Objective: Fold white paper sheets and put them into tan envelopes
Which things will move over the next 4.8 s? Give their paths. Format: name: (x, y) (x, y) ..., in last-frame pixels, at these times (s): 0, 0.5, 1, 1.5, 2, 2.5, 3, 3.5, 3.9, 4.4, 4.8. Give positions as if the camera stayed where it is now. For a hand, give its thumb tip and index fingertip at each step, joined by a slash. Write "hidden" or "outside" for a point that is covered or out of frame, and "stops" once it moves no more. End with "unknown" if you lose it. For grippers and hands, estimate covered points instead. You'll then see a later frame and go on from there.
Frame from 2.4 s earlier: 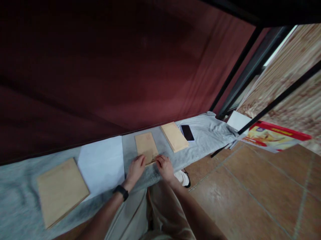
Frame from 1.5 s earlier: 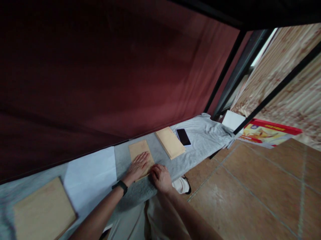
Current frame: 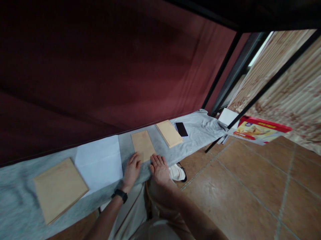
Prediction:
left hand: (140, 161)/(141, 156) (141, 161)/(143, 155) (140, 161)/(142, 157) (148, 156)/(147, 155) (150, 161)/(145, 160) (149, 159)/(145, 160) (145, 154)/(143, 159) (152, 139)/(151, 133) (154, 147)/(155, 140) (157, 161)/(160, 152) (159, 168)/(162, 159)
right hand: (150, 166)/(150, 157) (150, 166)/(150, 157) (149, 164)/(148, 156) (155, 155)/(154, 159) (155, 163)/(154, 161) (155, 159)/(152, 153) (153, 160)/(151, 153) (155, 160)/(151, 156) (157, 160)/(153, 157) (163, 153)/(161, 149) (163, 152)/(158, 152)

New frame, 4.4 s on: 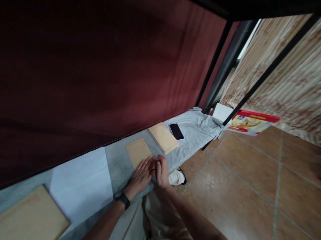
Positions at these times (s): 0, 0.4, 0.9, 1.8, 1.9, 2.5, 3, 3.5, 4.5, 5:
left hand: (153, 172)/(156, 161) (156, 181)/(159, 169) (149, 180)/(154, 172) (148, 149)/(145, 142) (148, 148)/(144, 141) (146, 151)/(146, 144) (147, 159)/(149, 151) (149, 172)/(152, 162) (150, 186)/(150, 173) (153, 188)/(150, 174)
right hand: (159, 163)/(157, 158) (159, 163)/(154, 162) (152, 178)/(150, 168) (153, 177)/(150, 168) (152, 178)/(150, 168) (153, 178)/(149, 168) (152, 178)/(150, 168) (153, 178)/(150, 169) (151, 179)/(148, 170) (159, 169)/(156, 164)

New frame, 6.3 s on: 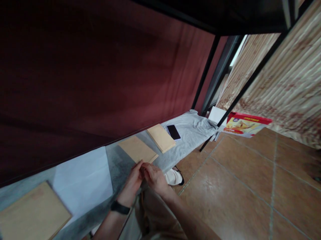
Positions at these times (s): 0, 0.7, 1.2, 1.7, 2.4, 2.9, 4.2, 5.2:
right hand: (144, 173)/(139, 168) (148, 179)/(145, 170) (155, 173)/(153, 166) (155, 173)/(152, 166) (151, 177)/(148, 169) stops

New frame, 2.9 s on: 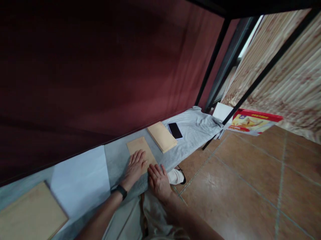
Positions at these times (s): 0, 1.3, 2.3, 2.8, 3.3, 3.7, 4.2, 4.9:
small tan envelope: (141, 155) (141, 154) (141, 155) (141, 155) (141, 156) (140, 154) (145, 149) (139, 160)
left hand: (146, 162)/(144, 153) (149, 168)/(153, 159) (148, 186)/(146, 172) (147, 188)/(142, 174) (143, 175)/(140, 167) (144, 169)/(143, 168) (148, 171)/(146, 169) (144, 174)/(142, 176)
right hand: (150, 179)/(147, 169) (149, 179)/(147, 169) (150, 178)/(149, 169) (155, 175)/(153, 167) (155, 175)/(153, 166) (154, 173)/(152, 165) (152, 166)/(151, 171) (147, 176)/(143, 181)

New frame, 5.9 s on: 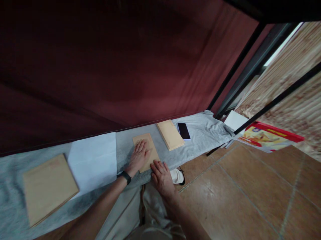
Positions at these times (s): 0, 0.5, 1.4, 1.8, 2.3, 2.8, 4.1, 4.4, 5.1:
left hand: (149, 151)/(147, 143) (151, 145)/(151, 138) (154, 160)/(157, 152) (156, 172)/(156, 159) (154, 183)/(154, 165) (152, 186)/(154, 167) (147, 173)/(147, 165) (142, 166)/(145, 161) (152, 165)/(152, 169)
right hand: (154, 175)/(150, 165) (153, 175)/(150, 164) (154, 175)/(151, 165) (155, 175)/(151, 168) (157, 174)/(153, 167) (158, 172)/(156, 164) (157, 161)/(157, 160) (152, 160)/(152, 160) (155, 160)/(155, 163)

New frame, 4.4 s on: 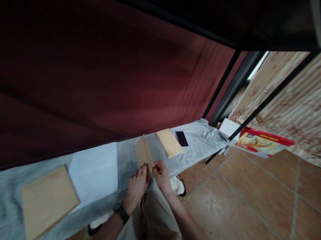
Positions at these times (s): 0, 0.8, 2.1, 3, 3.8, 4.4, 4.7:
small tan envelope: (144, 154) (146, 159) stops
left hand: (144, 174)/(146, 169) (153, 172)/(153, 176) (150, 178)/(154, 167) (152, 153)/(153, 145) (154, 173)/(158, 163) (150, 191)/(153, 175) (151, 191)/(153, 175)
right hand: (153, 167)/(153, 167) (156, 167)/(156, 171) (155, 182)/(152, 173) (155, 182)/(152, 173) (155, 182)/(152, 174) (161, 179)/(158, 171) (157, 181)/(156, 171)

